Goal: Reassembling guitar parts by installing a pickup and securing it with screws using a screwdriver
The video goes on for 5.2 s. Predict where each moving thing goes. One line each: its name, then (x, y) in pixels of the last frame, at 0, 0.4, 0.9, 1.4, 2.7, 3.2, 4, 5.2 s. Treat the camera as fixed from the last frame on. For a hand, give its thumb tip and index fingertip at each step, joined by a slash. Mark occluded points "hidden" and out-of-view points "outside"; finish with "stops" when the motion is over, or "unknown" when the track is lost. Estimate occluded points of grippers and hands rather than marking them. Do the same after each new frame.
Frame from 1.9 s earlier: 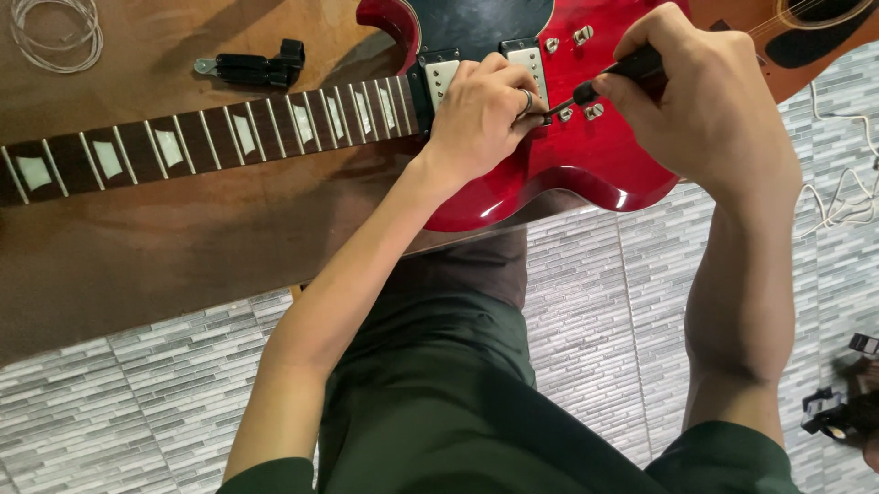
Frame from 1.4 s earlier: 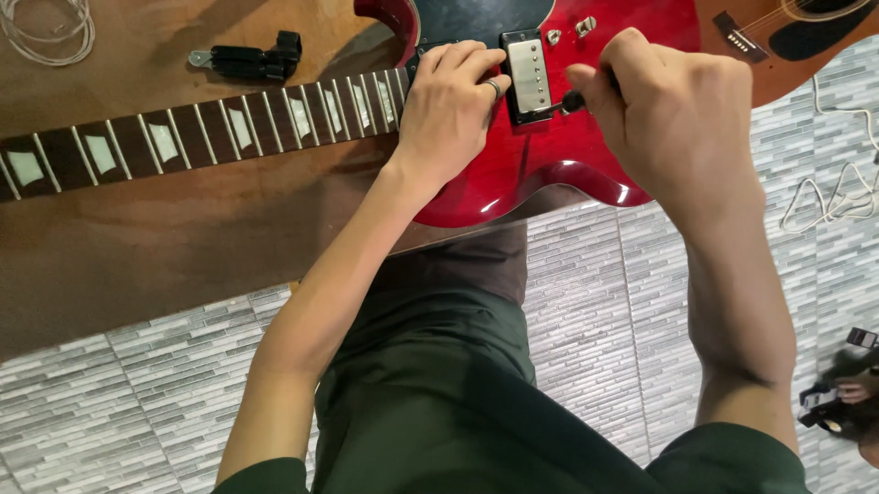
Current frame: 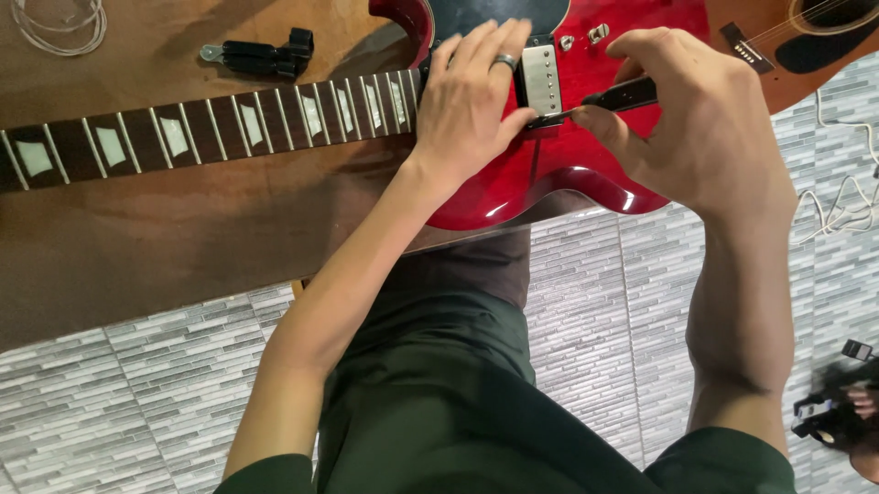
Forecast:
black-handled screwdriver: (607, 100) (614, 98) (617, 93) (615, 89) (629, 95) (564, 103) (518, 112) (503, 106)
left hand: (531, 117)/(524, 32) (544, 119)/(549, 39) (548, 125)/(547, 63) (512, 145)/(520, 104) (441, 140)/(454, 103) (452, 127)/(448, 67) (445, 117)/(446, 74) (445, 120)/(447, 70)
right hand: (572, 112)/(612, 52) (587, 93)/(610, 53) (584, 84)/(600, 51) (600, 66)/(660, 29) (603, 81)/(733, 58) (529, 98)/(653, 52) (493, 113)/(566, 63) (491, 99)/(510, 90)

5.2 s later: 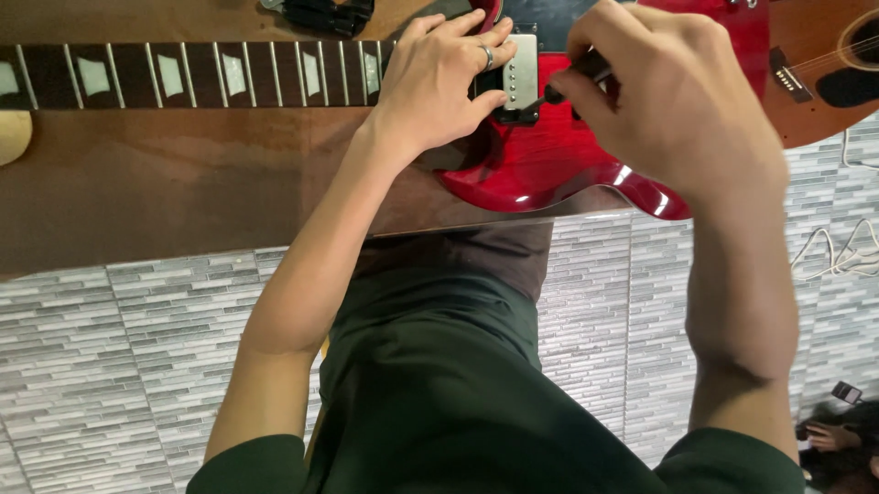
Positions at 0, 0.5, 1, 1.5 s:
black-handled screwdriver: (577, 78) (575, 83) (565, 83) (559, 83)
right hand: (565, 71)/(589, 62) (554, 73)/(604, 70) (553, 81)/(565, 76) (544, 60)/(599, 44)

